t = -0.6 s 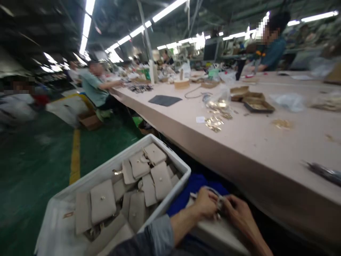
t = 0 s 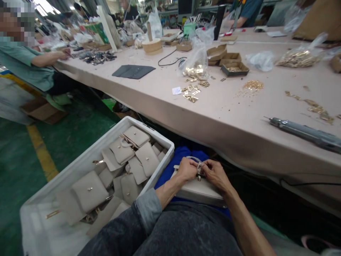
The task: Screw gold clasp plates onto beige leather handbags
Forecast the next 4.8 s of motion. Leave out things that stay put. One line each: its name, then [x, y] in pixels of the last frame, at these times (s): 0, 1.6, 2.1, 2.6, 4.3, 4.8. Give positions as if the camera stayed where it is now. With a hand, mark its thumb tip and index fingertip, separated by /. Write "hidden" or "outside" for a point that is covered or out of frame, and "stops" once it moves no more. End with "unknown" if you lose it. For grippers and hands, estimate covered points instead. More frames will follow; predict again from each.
beige leather handbag: [199, 189] hidden hidden [172, 169] [188, 176] [195, 187]
gold clasp plate: hidden hidden hidden hidden [199, 102] [198, 157]

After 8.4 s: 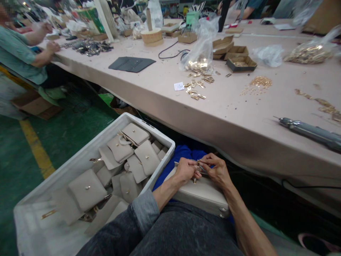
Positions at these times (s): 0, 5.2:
beige leather handbag: [200, 193] [201, 173]
left hand: [198, 167]/[203, 169] [205, 168]/[201, 170]
right hand: [200, 162]/[199, 163] [241, 105]/[249, 99]

